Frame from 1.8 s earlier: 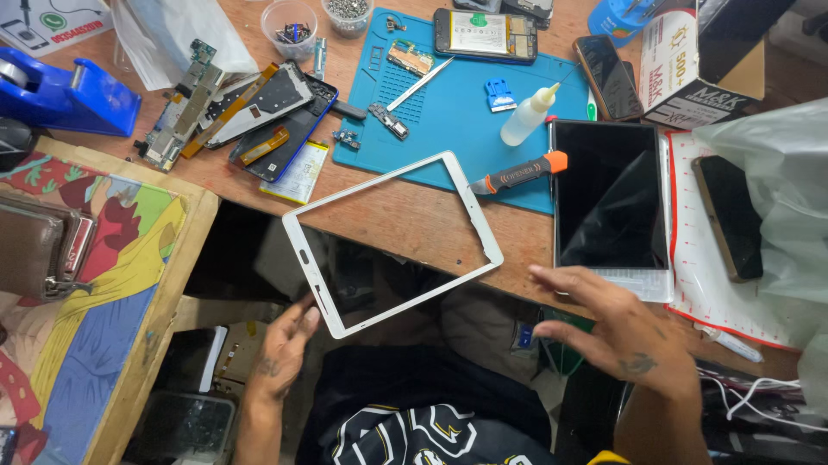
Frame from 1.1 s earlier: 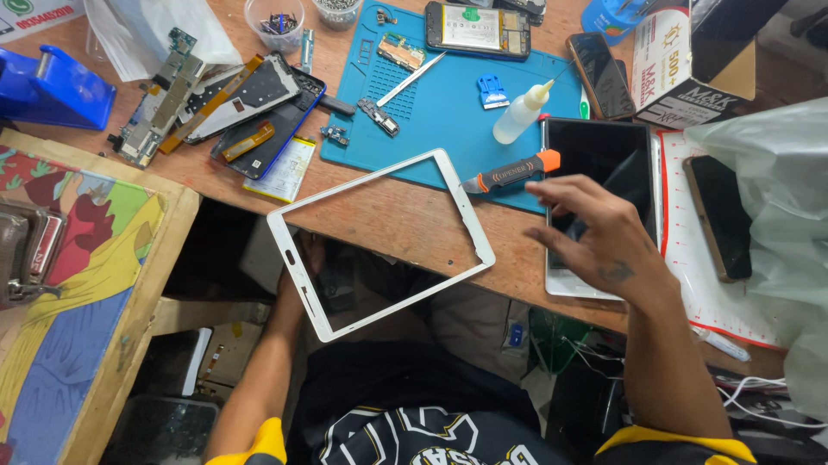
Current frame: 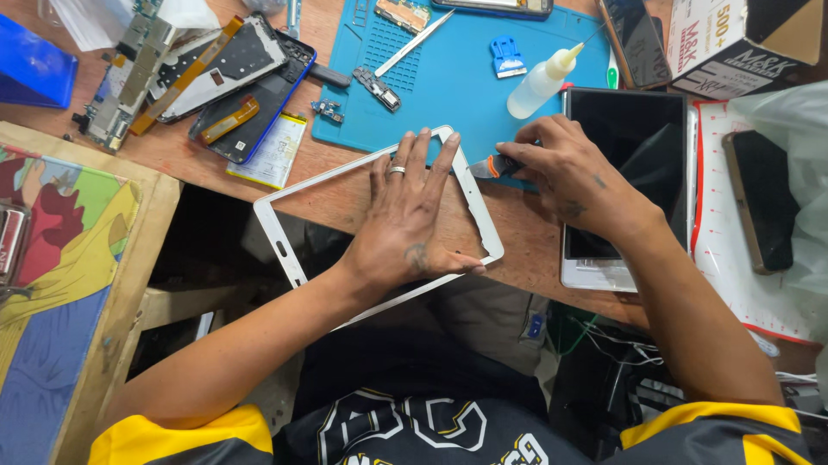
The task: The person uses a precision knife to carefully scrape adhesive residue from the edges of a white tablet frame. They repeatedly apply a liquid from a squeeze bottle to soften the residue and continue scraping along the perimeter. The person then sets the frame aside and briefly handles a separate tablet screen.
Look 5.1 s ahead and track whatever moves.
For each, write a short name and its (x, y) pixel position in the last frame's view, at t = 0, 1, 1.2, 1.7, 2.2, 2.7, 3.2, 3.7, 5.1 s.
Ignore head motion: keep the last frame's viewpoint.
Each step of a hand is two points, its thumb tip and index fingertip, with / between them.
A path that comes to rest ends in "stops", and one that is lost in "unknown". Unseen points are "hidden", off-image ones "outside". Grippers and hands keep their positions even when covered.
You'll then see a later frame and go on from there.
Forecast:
orange and black opener knife: (515, 163) (517, 167) (514, 167) (508, 154) (503, 162) (496, 159) (498, 163) stops
left hand: (484, 277)/(448, 139) (480, 277)/(440, 145) (478, 279)/(436, 148) (479, 276)/(436, 147) (473, 281)/(433, 152) (471, 283)/(432, 149) stops
right hand: (526, 191)/(502, 151) (523, 194)/(493, 162) (522, 184)/(492, 159) (520, 203)/(478, 159) (516, 181)/(478, 162) (513, 193)/(469, 164) (508, 188)/(472, 163) (513, 192)/(470, 167) (498, 186)/(468, 165)

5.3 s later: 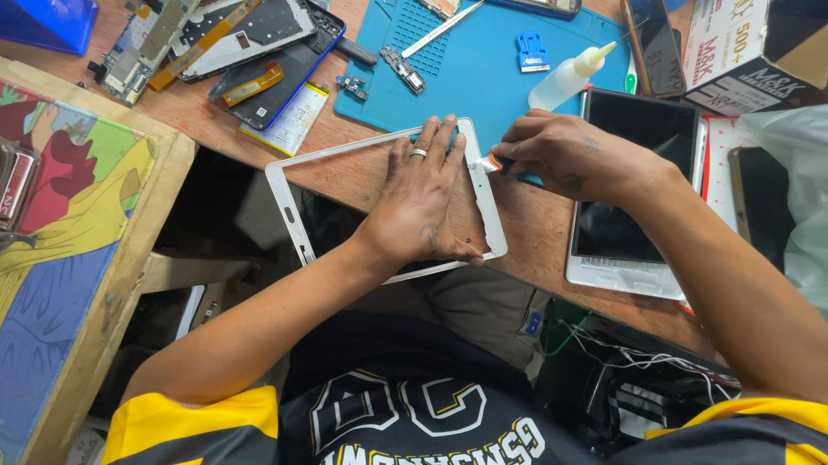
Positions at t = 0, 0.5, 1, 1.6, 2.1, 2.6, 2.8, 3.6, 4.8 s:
right hand: (519, 176)/(491, 154) (515, 173)/(491, 154) (516, 170)/(492, 157) (518, 169)/(494, 157) (514, 174)/(494, 162) (536, 176)/(490, 154) (517, 178)/(489, 158) (510, 177)/(496, 167) (529, 183)/(517, 139)

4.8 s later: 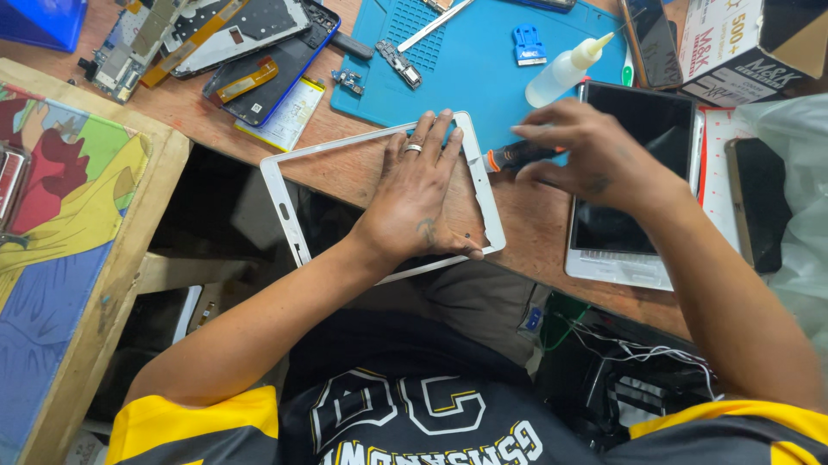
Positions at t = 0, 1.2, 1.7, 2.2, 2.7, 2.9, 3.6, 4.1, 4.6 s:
clear squeeze bottle with yellow nozzle: (563, 74) (551, 228) (551, 217) (577, 126) (558, 62) stops
right hand: (525, 178)/(512, 133) (520, 242)/(539, 217) (523, 227)/(537, 207) (554, 148)/(571, 110) (527, 84)/(557, 49) (550, 97)/(592, 64) (513, 176)/(489, 148) (525, 172)/(485, 154) (530, 181)/(486, 155)

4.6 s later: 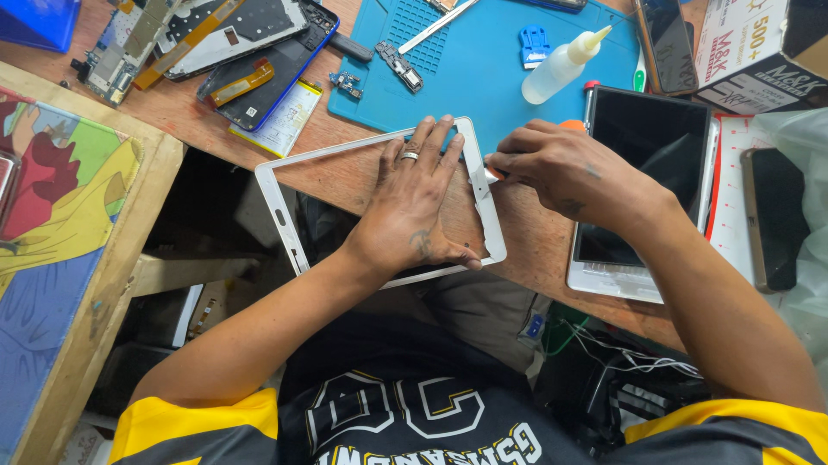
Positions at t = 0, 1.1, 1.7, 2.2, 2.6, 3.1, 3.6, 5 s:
white tablet frame: (380, 208) (380, 208) (380, 208) (381, 207) (379, 208) (381, 208) (379, 210) (433, 195)
orange and black opener knife: (527, 154) (524, 163) (528, 160) (541, 154) (552, 163) (539, 152) stops
left hand: (477, 281)/(452, 135) (477, 283)/(452, 136) (476, 280)/(453, 136) (479, 277)/(454, 135) (479, 274)/(452, 137) (481, 275)/(454, 135) (478, 277)/(455, 133) (517, 265)/(487, 136)
right hand: (532, 190)/(487, 163) (522, 187)/(491, 163) (536, 187)/(484, 174) (522, 158)/(513, 139) (481, 201)/(481, 157) (466, 194)/(478, 164) (501, 193)/(508, 171) (641, 358)/(642, 352)

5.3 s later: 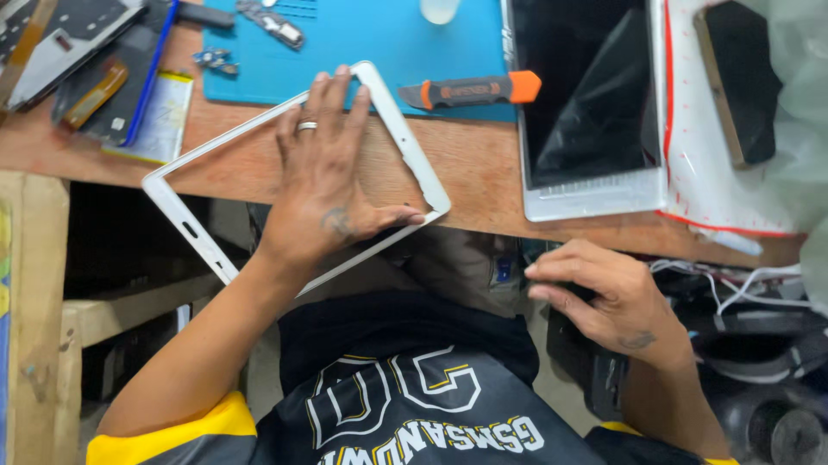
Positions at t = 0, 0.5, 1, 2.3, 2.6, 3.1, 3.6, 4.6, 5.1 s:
white tablet frame: (300, 191) (283, 206) (306, 220) (312, 217) (314, 216) (310, 215) (305, 215) (291, 203) (292, 204)
orange and black opener knife: (471, 92) (462, 98) (491, 157) (488, 130) (491, 119) (481, 117) (474, 96) (466, 102) (461, 104)
left hand: (424, 226)/(355, 89) (417, 224)/(341, 98) (391, 177)/(324, 99) (387, 168)/(370, 115) (387, 170)/(372, 115) (389, 170)/(373, 117) (387, 170)/(373, 121) (410, 195)/(372, 122) (413, 197)/(371, 123)
right hand: (536, 293)/(535, 271) (435, 124)/(424, 78) (450, 176)/(426, 136) (448, 143)/(417, 124) (445, 148)/(415, 112) (444, 145)/(417, 121) (440, 135)/(412, 132) (430, 148)/(407, 130) (430, 147)/(413, 136)

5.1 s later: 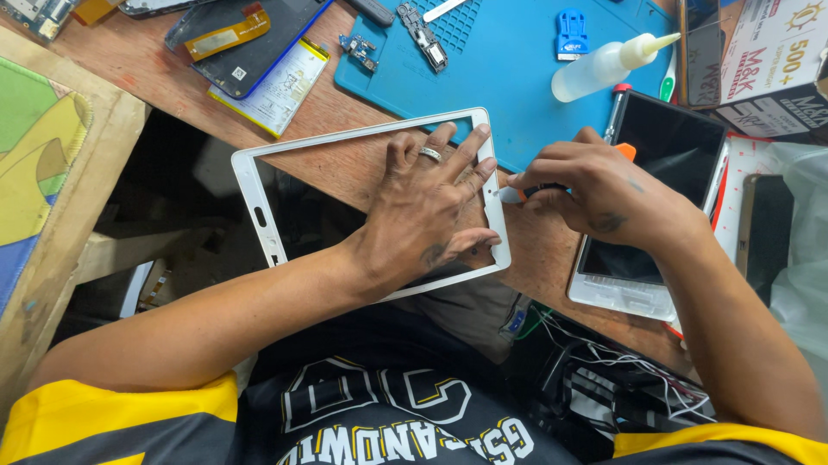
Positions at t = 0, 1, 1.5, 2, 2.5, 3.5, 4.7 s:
orange and black opener knife: (561, 177) (544, 196) (543, 191) (547, 186) stops
clear squeeze bottle with yellow nozzle: (603, 68) (603, 68) (603, 68) (603, 68) (592, 66) (559, 264) (584, 79)
left hand: (494, 249)/(482, 165) (498, 249)/(483, 164) (495, 251)/(480, 165) (466, 214)/(481, 164) (456, 202)/(484, 160) (468, 199)/(482, 161) (468, 196)/(486, 158)
right hand: (531, 210)/(518, 193) (515, 217)/(514, 192) (516, 214)/(510, 189) (571, 128)/(589, 110) (566, 77)/(597, 60) (540, 276)/(547, 252) (554, 110)/(605, 61)

